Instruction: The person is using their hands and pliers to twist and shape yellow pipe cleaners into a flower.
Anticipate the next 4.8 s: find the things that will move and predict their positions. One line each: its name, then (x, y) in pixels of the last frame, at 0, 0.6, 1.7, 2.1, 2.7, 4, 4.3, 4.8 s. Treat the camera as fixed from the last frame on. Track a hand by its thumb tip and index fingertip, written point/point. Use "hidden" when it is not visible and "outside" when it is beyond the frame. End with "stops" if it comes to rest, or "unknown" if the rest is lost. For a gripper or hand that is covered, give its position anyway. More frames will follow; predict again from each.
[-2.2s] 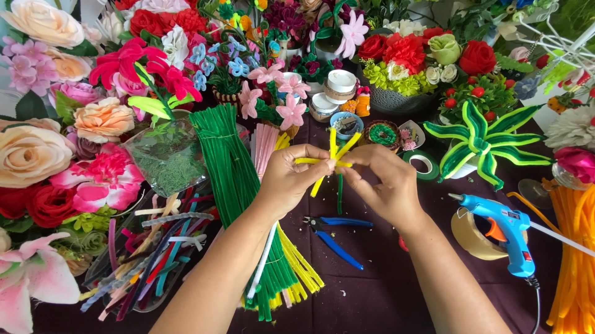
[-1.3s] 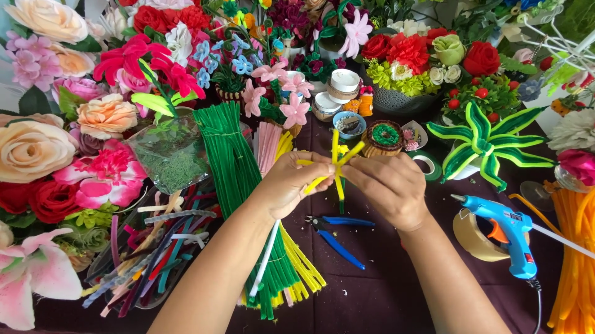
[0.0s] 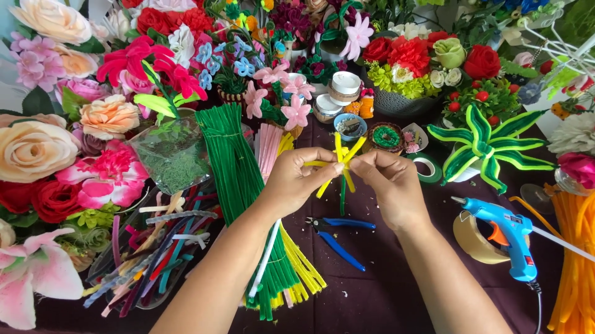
yellow pipe cleaner flower with green stem: (341, 163) (338, 159) (333, 154) (333, 162) (340, 163) (344, 162) (345, 163) (337, 158)
left hand: (340, 168)/(346, 163) (342, 164)/(345, 154) (329, 157)/(335, 152) (332, 164)/(337, 162) (341, 165)/(346, 167) (344, 170)/(350, 161) (345, 169)/(351, 163) (339, 164)/(342, 162)
right hand: (347, 158)/(349, 170) (345, 159)/(344, 157) (351, 158)/(349, 142) (347, 174)/(341, 170) (348, 180)/(347, 182) (345, 173)/(346, 168) (345, 173)/(348, 170) (343, 167)/(344, 164)

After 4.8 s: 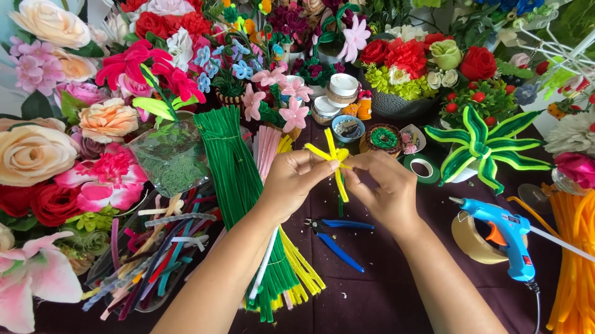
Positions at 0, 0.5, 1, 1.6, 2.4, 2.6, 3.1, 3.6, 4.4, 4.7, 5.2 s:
left hand: (337, 165)/(340, 163) (334, 164)/(333, 167) (337, 175)/(336, 176) (345, 170)/(340, 169) (338, 169)/(341, 164) (339, 167)/(341, 164) (343, 173)/(343, 164) (334, 162)/(331, 151) (333, 162)/(336, 153) (335, 161)/(338, 155) (337, 158)/(341, 149)
right hand: (341, 168)/(342, 165) (339, 165)/(342, 163) (350, 177)/(343, 177) (347, 168)/(343, 167) (347, 158)/(346, 168) (351, 153)/(347, 165) (346, 160)/(343, 164) (346, 168)/(347, 161) (348, 172)/(333, 170) (346, 177)/(339, 172) (343, 169)/(343, 165)

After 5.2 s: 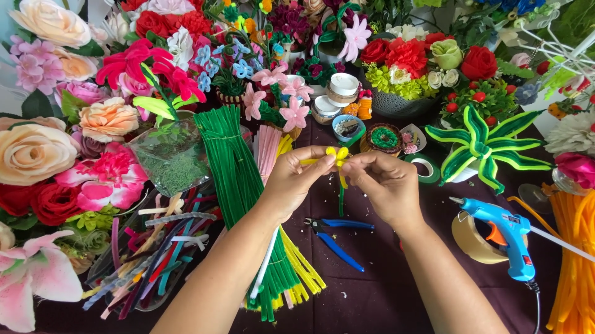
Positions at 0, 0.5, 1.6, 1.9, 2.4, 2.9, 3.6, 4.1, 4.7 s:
left hand: (337, 158)/(342, 150) (339, 164)/(341, 153) (339, 161)/(342, 154) (346, 169)/(346, 157) (337, 159)/(343, 155) (341, 163)/(343, 158) stops

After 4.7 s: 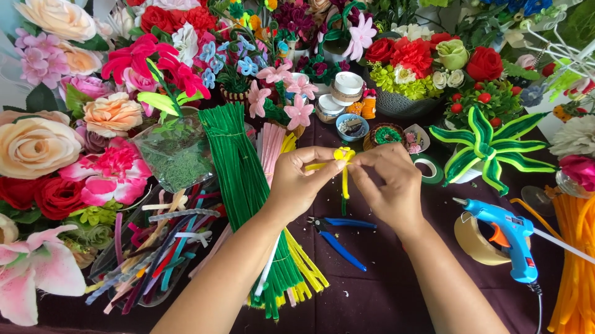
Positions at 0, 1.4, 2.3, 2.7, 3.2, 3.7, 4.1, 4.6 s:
yellow pipe cleaner flower with green stem: (344, 158) (344, 158) (346, 164) (345, 172) (335, 152) (341, 158) (342, 157) (345, 160)
left hand: (344, 165)/(344, 153) (344, 165)/(346, 153) (344, 173)/(349, 163) (348, 178)/(352, 172) (336, 158)/(338, 152) (339, 165)/(344, 155) (344, 162)/(348, 154) (342, 158)/(350, 153)
right hand: (351, 164)/(352, 163) (374, 148)/(370, 146) (355, 158)/(343, 158) (353, 171)/(356, 170) (361, 165)/(357, 148) (361, 174)/(351, 168) (356, 180)/(349, 174) (348, 169)/(350, 166)

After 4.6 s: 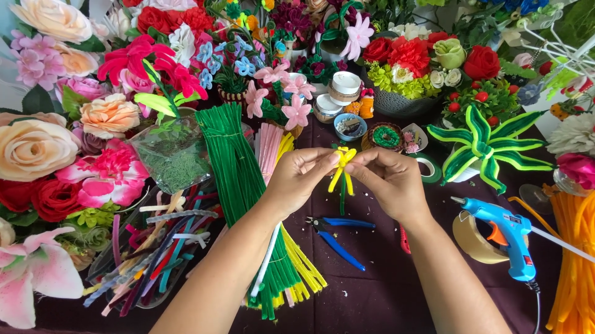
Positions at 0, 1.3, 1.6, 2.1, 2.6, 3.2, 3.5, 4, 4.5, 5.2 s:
yellow pipe cleaner flower with green stem: (343, 160) (343, 161) (339, 156) (344, 161) (336, 157) (341, 160) (337, 157) (339, 163) (339, 153) (343, 180)
left hand: (340, 158)/(348, 152) (348, 168)/(348, 160) (340, 159)/(343, 156) (341, 166)/(344, 163) (337, 164)/(339, 162) (344, 166)/(344, 165) (337, 163)/(337, 161) (336, 165)/(340, 165) (341, 157)/(340, 158) (344, 182)/(346, 171)
right hand: (346, 169)/(348, 166) (351, 165)/(355, 166) (346, 164)/(349, 159) (348, 163)/(347, 172) (354, 167)/(344, 166) (347, 164)/(351, 166) (339, 168)/(347, 159) (348, 169)/(349, 168) (351, 159)/(346, 163) (348, 182)/(347, 181)

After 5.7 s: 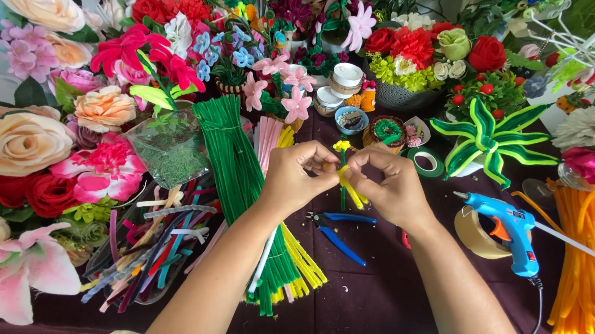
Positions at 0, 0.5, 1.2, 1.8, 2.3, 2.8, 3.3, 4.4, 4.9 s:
yellow pipe cleaner flower with green stem: (344, 176) (347, 163) (338, 167) (340, 158) (342, 154) (336, 148) (331, 141) (339, 154) (342, 153)
left hand: (340, 170)/(338, 161) (347, 171)/(348, 156) (343, 171)/(341, 164) (342, 164)/(339, 158) (347, 162)/(346, 156) (335, 147)/(337, 144) (332, 145)/(334, 141) (337, 155)/(342, 153) (340, 152)/(343, 149)
right hand: (345, 173)/(348, 175) (351, 163)/(354, 165) (344, 164)/(347, 168) (347, 160)/(349, 165) (352, 153)/(351, 160) (353, 155)/(356, 141) (344, 157)/(346, 152) (355, 170)/(345, 164) (354, 169)/(348, 167)

